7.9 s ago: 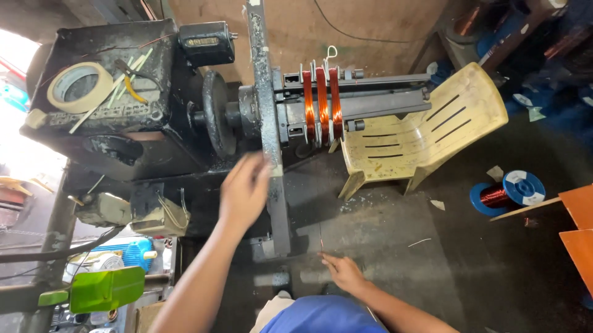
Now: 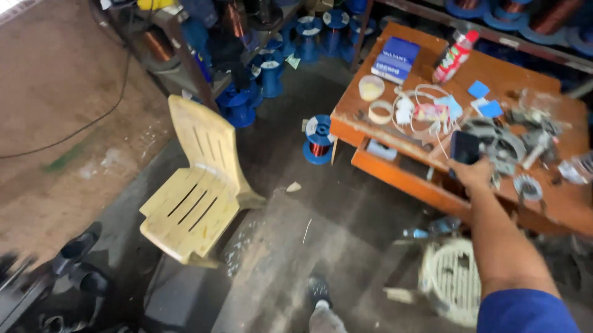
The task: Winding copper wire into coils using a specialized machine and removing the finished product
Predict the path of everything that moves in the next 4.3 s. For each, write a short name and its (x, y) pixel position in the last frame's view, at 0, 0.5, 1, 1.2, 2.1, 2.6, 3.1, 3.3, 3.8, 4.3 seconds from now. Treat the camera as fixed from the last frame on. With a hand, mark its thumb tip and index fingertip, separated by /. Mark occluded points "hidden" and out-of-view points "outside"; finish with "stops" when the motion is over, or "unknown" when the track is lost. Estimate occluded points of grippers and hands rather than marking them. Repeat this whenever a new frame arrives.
black smartphone: (465, 147) (431, 114) (420, 122) hidden hidden hidden hidden hidden hidden hidden
right hand: (447, 160)/(475, 158) (419, 129)/(446, 119) (288, 128)/(288, 111) (150, 230)/(135, 215) outside outside outside outside outside outside

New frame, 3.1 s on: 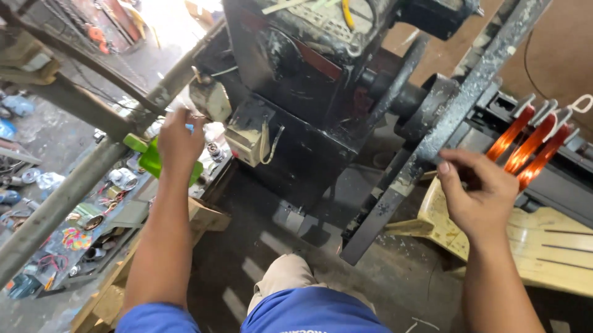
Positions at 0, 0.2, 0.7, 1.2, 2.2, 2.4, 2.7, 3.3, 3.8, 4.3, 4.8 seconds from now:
thin copper wire strand with white sleeve: hidden hidden hidden hidden (413, 201) (396, 193) (386, 197) outside stops
left hand: (196, 122)/(196, 115) (149, 170)/(151, 168) (193, 165)/(192, 166) (192, 170)/(192, 173) (468, 180)/(468, 166) (516, 144)/(505, 125) (501, 134)/(497, 123) (480, 179)/(490, 149) (340, 273)/(348, 266) (209, 303)/(213, 284) (252, 204)/(261, 189)
right hand: (445, 161)/(444, 157) (447, 168)/(447, 162) (409, 156)/(409, 152) (405, 150)/(401, 149) (452, 222)/(453, 212) (435, 222)/(432, 217) (423, 228)/(420, 223) (530, 266)/(537, 251) outside outside (431, 218)/(457, 200)

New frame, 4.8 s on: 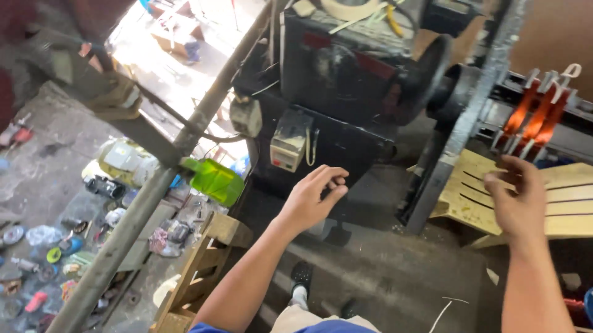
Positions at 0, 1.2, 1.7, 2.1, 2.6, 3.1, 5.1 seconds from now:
thin copper wire strand with white sleeve: (439, 316) (418, 186) (394, 193) (379, 290) (389, 287) hidden hidden
left hand: (344, 188)/(346, 176) (481, 166)/(467, 151) unknown
right hand: (484, 178)/(502, 159) (448, 219)/(443, 209) (429, 238)/(424, 226) (426, 241)/(420, 227) (423, 232)/(419, 221) (418, 239)/(415, 227) outside/(555, 126)

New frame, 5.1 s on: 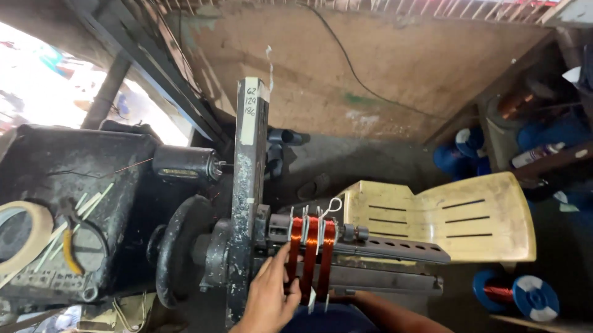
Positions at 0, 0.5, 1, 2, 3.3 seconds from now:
left hand: (295, 282)/(288, 243) (298, 279)/(291, 242) (302, 279)/(292, 242) (295, 178)/(274, 142) (294, 268)/(290, 246)

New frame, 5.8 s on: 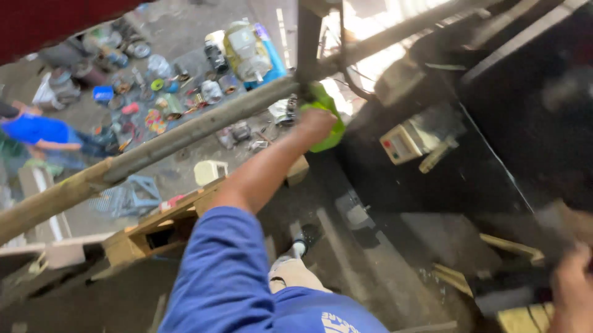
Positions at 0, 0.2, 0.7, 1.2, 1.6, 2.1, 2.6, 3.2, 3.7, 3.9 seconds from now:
left hand: (327, 126)/(328, 126) (405, 176)/(405, 175) outside outside outside outside outside outside outside outside
right hand: (577, 241)/(583, 239) (532, 246)/(540, 236) outside outside outside outside outside outside outside outside

